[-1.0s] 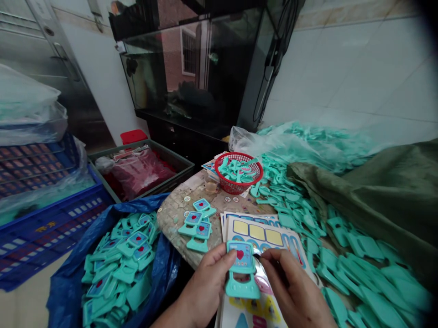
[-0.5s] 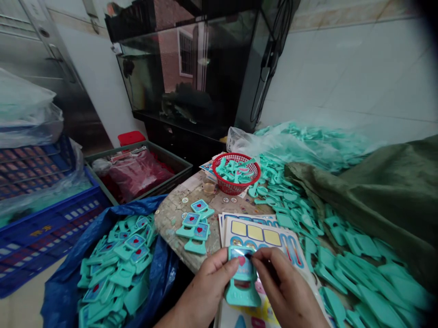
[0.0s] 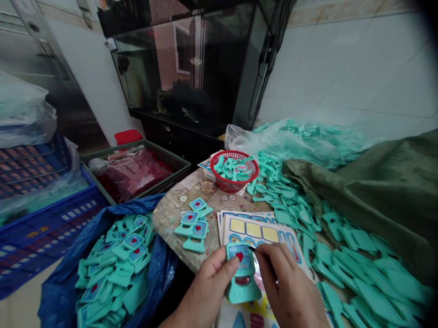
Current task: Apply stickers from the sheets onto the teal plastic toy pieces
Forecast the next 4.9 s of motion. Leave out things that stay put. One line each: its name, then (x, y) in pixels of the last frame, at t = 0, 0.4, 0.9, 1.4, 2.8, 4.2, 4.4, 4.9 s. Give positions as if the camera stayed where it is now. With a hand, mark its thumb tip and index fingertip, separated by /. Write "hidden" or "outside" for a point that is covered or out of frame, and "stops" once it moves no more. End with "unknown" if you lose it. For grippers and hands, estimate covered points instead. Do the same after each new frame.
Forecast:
teal monitor-shaped toy piece: (242, 274) (241, 276) (235, 281) (236, 280) (226, 288) (224, 299) (224, 300) (225, 303)
blue sticker with red heart: (240, 258) (238, 258) (236, 263) (237, 263) (228, 268) (227, 279) (228, 279) (229, 283)
thin metal tweezers: (253, 250) (251, 248) (252, 252) (253, 257) hidden (247, 270) (248, 270) (251, 274)
left hand: (240, 258)/(247, 242) (238, 258)/(247, 244) (226, 253)/(240, 248) (227, 255)/(238, 247) (219, 242)/(242, 242) (219, 252)/(237, 275) (219, 252)/(239, 278) (221, 255)/(240, 281)
right hand: (261, 257)/(255, 254) (253, 253)/(252, 255) (246, 258)/(251, 263) (244, 256)/(246, 261) (238, 270)/(242, 274) (232, 272)/(239, 287) (231, 273)/(238, 287) (235, 276)/(240, 287)

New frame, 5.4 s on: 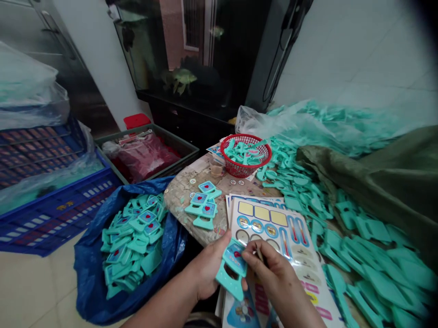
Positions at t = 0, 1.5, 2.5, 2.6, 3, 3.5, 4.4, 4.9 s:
teal monitor-shaped toy piece: (233, 270) (232, 276) (235, 279) (235, 281) (237, 289) (232, 271) (234, 269) (235, 273)
blue sticker with red heart: (237, 254) (237, 260) (241, 264) (242, 265) (255, 262) (266, 253) (242, 259) (238, 259)
thin metal tweezers: (259, 252) (259, 252) (264, 255) (266, 256) (278, 254) (296, 256) (260, 254) (256, 255)
left hand: (229, 232)/(247, 254) (231, 234)/(250, 252) (235, 233)/(256, 256) (236, 235)/(256, 255) (237, 237)/(260, 260) (226, 231)/(251, 256) (223, 235)/(246, 241) (222, 242)/(235, 240)
right hand: (244, 251)/(247, 260) (242, 254)/(243, 262) (245, 256)/(249, 264) (245, 257)/(249, 266) (259, 255)/(262, 257) (278, 259)/(271, 250) (244, 253)/(250, 264) (242, 253)/(246, 264)

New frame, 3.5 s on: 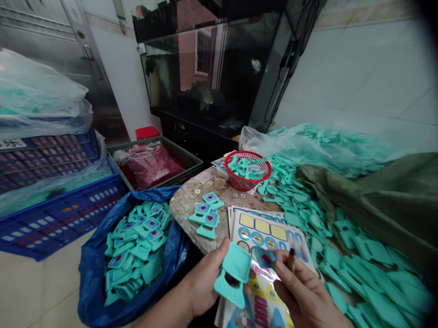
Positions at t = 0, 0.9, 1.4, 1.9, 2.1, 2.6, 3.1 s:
blue sticker with red heart: (265, 258) (243, 265) (239, 265) (240, 265) (239, 265) (239, 265) (238, 260)
thin metal tweezers: (292, 261) (260, 261) (256, 261) stops
left hand: (229, 238)/(251, 262) (226, 240)/(247, 248) (225, 247)/(236, 248) (226, 249)/(236, 249) (226, 249)/(235, 249) (226, 248)/(238, 251) (242, 260)/(251, 259)
right hand: (275, 262)/(270, 257) (246, 258)/(251, 271) (243, 258)/(247, 271) (244, 258)/(249, 271) (244, 258)/(250, 272) (244, 260)/(253, 274) (245, 260)/(243, 264)

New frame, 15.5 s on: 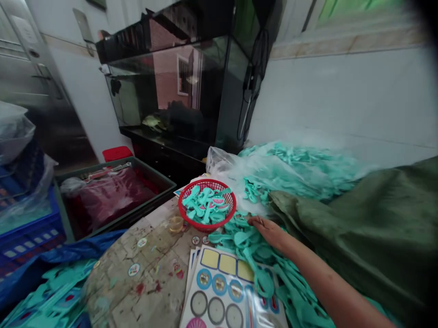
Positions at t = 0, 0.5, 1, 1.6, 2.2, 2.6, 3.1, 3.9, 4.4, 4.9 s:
teal toy piece with round head and handle: (262, 279) (257, 287) outside outside outside outside outside outside outside outside
pink semicircle sticker: (196, 323) (196, 323) (196, 323) (196, 323) (196, 323) (196, 323) (196, 323) outside outside outside
right hand: (249, 223)/(249, 223) (260, 307)/(257, 286) outside outside outside (210, 323)/outside (212, 321)/outside (204, 317)/(212, 326) outside outside

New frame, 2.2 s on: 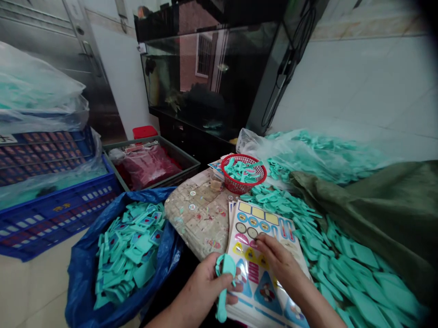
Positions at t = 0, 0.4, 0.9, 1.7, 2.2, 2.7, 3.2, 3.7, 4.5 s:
teal toy piece with round head and handle: (224, 284) (230, 275) (228, 271) (229, 268) (230, 269) (239, 266) (241, 272) (243, 276) (243, 276)
pink semicircle sticker: (242, 240) (242, 240) (242, 240) (242, 239) (247, 239) (245, 250) (239, 257) stops
left hand: (236, 274)/(235, 269) (234, 255)/(236, 252) (234, 250)/(236, 251) (237, 250)/(237, 252) (236, 249)/(238, 251) (236, 247)/(241, 244) (239, 255)/(240, 251) stops
right hand: (260, 241)/(255, 243) (252, 234)/(250, 238) (252, 235)/(251, 239) (245, 233)/(251, 238) (255, 235)/(261, 248) (250, 246)/(252, 259) (246, 254)/(253, 265) stops

